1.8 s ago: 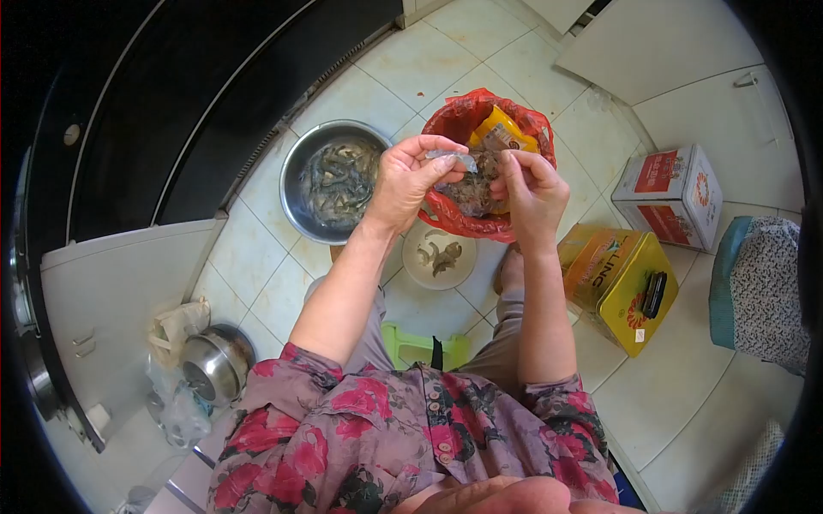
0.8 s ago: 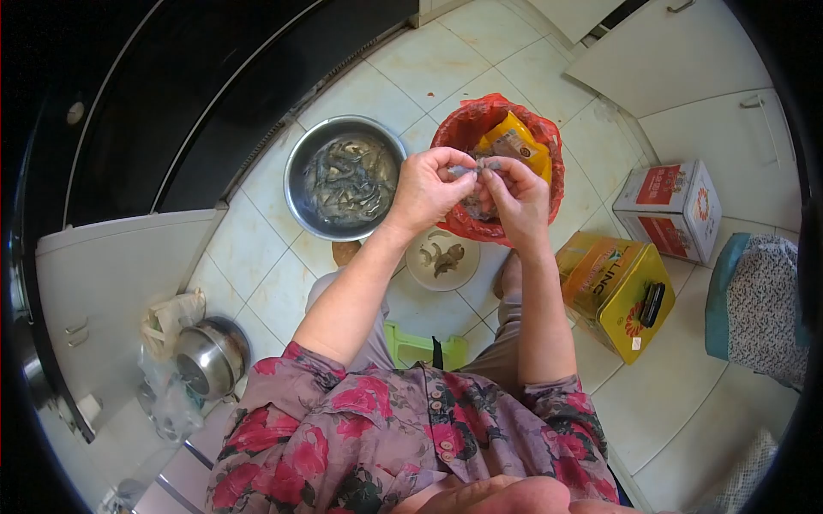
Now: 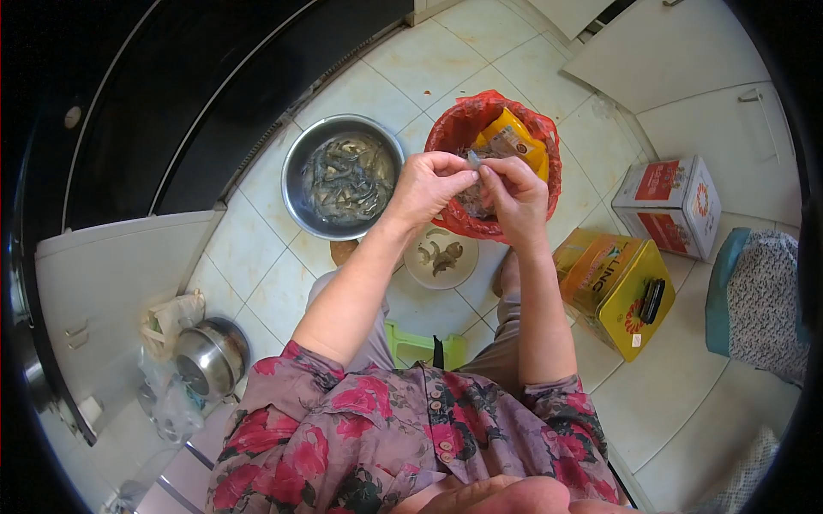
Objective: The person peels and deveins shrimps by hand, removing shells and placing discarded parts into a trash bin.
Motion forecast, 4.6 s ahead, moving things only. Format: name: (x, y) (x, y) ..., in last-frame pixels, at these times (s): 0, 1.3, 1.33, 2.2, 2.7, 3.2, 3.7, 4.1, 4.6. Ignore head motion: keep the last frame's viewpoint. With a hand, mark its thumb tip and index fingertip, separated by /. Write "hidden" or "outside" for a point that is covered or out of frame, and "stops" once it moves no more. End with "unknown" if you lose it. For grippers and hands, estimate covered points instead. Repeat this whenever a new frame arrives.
small peeled grey shrimp: (475, 163) (479, 170) (478, 171) (484, 178) (489, 177) (483, 166) (475, 165) (477, 175) (479, 166)
left hand: (475, 171)/(476, 169) (481, 178)/(482, 173) (480, 177)/(482, 173) (477, 173)/(480, 172) (488, 170)/(492, 163) (474, 163)/(475, 162) (469, 165)/(475, 158) (474, 180)/(475, 174) (468, 166)/(478, 162)
right hand: (482, 172)/(481, 165) (489, 170)/(484, 168) (488, 170)/(484, 168) (495, 177)/(491, 168) (505, 169)/(492, 164) (490, 182)/(485, 167) (488, 177)/(492, 169) (486, 187)/(490, 182) (492, 176)/(495, 174)

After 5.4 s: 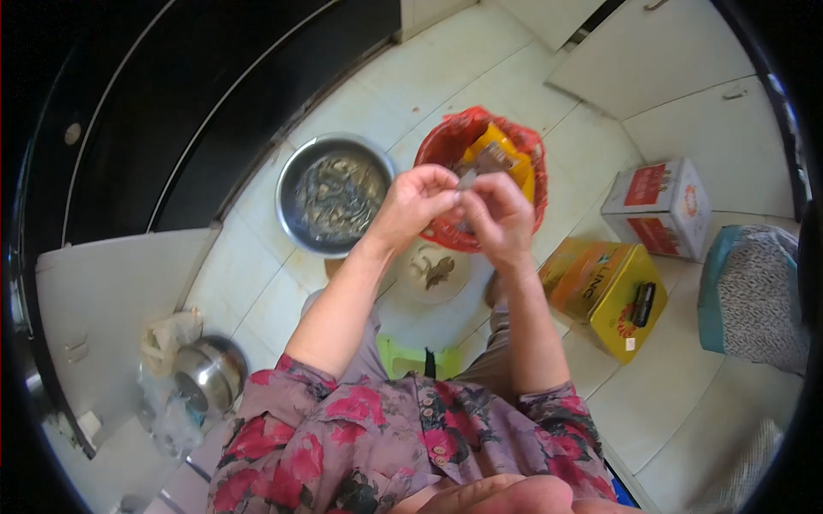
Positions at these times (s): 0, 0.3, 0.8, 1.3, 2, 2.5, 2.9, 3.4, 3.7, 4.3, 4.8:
small peeled grey shrimp: (463, 185) (469, 202) (473, 194) (462, 186) (461, 183) (459, 185) (456, 195) stops
left hand: (456, 196)/(459, 187) (463, 204)/(462, 197) (468, 203)/(467, 196) (445, 183)/(452, 173) (458, 183)/(460, 174) (442, 176)/(452, 173) (450, 187)/(453, 189) (455, 190)/(459, 191) (456, 191)/(462, 193) (457, 188)/(464, 191) (449, 179)/(459, 182)
right hand: (464, 198)/(470, 194) (469, 204)/(469, 197) (476, 201)/(479, 200) (506, 176)/(507, 177) (473, 189)/(474, 179) (468, 196)/(466, 188) (466, 207)/(465, 199) (469, 205)/(470, 198) (470, 204)/(471, 196) (473, 203)/(474, 198) (474, 194)/(476, 189)

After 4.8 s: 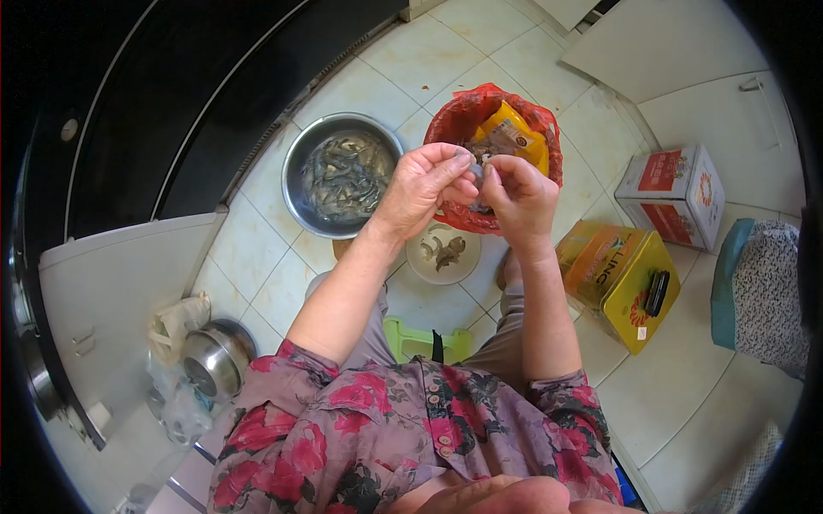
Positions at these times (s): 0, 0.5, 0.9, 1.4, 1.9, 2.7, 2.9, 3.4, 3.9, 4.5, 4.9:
small peeled grey shrimp: (473, 170) (472, 170) (480, 164) (479, 165) (477, 178) (481, 186) (470, 173) (471, 165) (465, 167) (476, 180) (472, 177)
left hand: (461, 156)/(472, 160) (471, 168)/(476, 166) (465, 153)/(474, 148) (462, 159)/(472, 157) (471, 174)/(475, 167) (468, 180)/(476, 174) (457, 168)/(468, 159) (459, 169)/(465, 159) (459, 174)/(464, 159) (468, 195)/(474, 180) (467, 190)/(473, 172)
right hand: (487, 173)/(490, 167) (484, 175)/(485, 168) (492, 170)/(492, 162) (498, 167)/(489, 159) (503, 161)/(492, 159) (497, 161)/(483, 166) (507, 156)/(496, 155) (481, 181)/(484, 173) (480, 186)/(485, 176) (485, 190)/(492, 186) (484, 189)/(492, 183)

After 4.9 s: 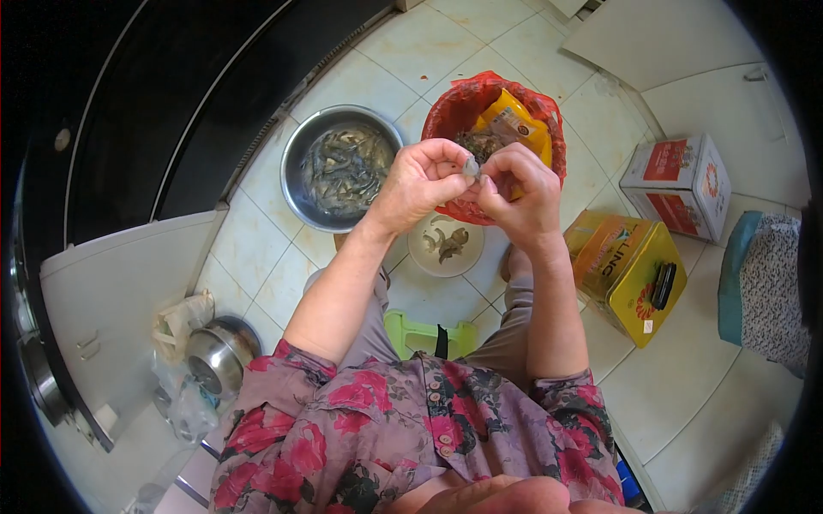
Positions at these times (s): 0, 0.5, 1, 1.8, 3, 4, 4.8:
small peeled grey shrimp: (471, 168) (475, 166) (479, 165) (482, 164) (473, 151) (431, 241) (431, 241)
left hand: (466, 181)/(471, 163) (467, 176)/(471, 162) (465, 173)/(469, 157) (466, 164)/(466, 154) (453, 155)/(455, 142) (366, 152)/(374, 150) (364, 190)/(362, 186)
right hand: (484, 180)/(491, 174) (488, 180)/(494, 175) (497, 176)/(501, 173) (509, 165)/(509, 163) (494, 159)/(499, 157) (466, 169)/(475, 170) (467, 166)/(460, 157)

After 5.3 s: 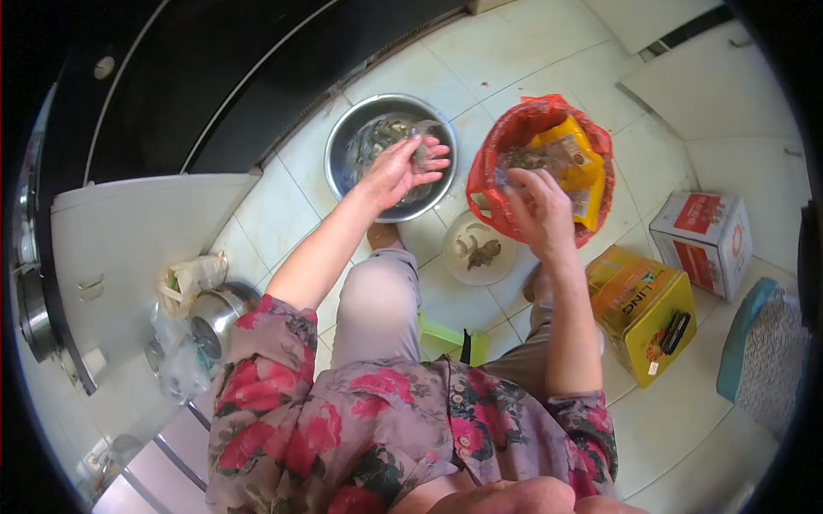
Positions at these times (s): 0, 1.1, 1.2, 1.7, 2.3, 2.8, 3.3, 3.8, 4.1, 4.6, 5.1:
grey shell-on shrimp: (419, 150) (578, 170) (573, 169) (551, 186) (562, 184) (548, 191) (554, 182) (551, 165) (558, 172) stops
left hand: (418, 137)/(435, 142) (587, 171)/(585, 155) (586, 177)/(587, 174) (563, 177)/(554, 184) (573, 187)/(571, 187) (550, 201)/(560, 192) (545, 187)/(559, 177) (540, 172)/(555, 160) (551, 178)/(568, 168) (554, 180)/(567, 169) (549, 186)/(560, 170)
right hand: (510, 193)/(513, 176) (595, 186)/(581, 181) (586, 187)/(574, 181) (559, 197)/(565, 205) (575, 191)/(568, 201) (569, 199)/(568, 195) (587, 179)/(583, 179) (585, 176)/(579, 164) (582, 184)/(591, 166) (576, 188)/(582, 179) (579, 189)/(586, 184)

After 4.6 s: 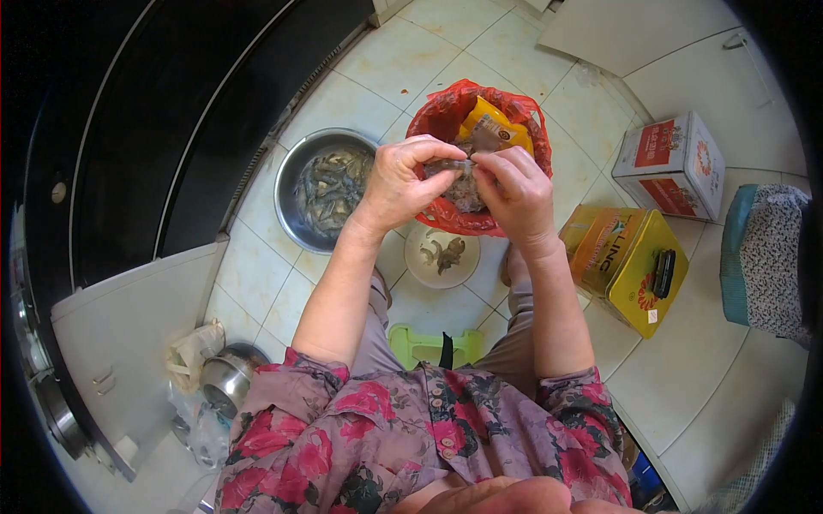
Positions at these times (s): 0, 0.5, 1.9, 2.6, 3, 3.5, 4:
grey shell-on shrimp: (453, 164) (451, 167) (426, 149) (438, 138) (447, 140) (465, 145) (473, 152)
left hand: (452, 172)/(461, 156) (450, 179)/(456, 159) (426, 158)/(427, 141) (443, 148)/(441, 135) (438, 132)/(440, 130) (454, 139)/(459, 141) (459, 159)/(472, 148)
right hand: (479, 171)/(480, 159) (483, 170)/(483, 164) (507, 161)/(506, 151) (487, 151)/(489, 144) (486, 153)/(486, 143) (481, 159)/(475, 150) (498, 156)/(482, 153)

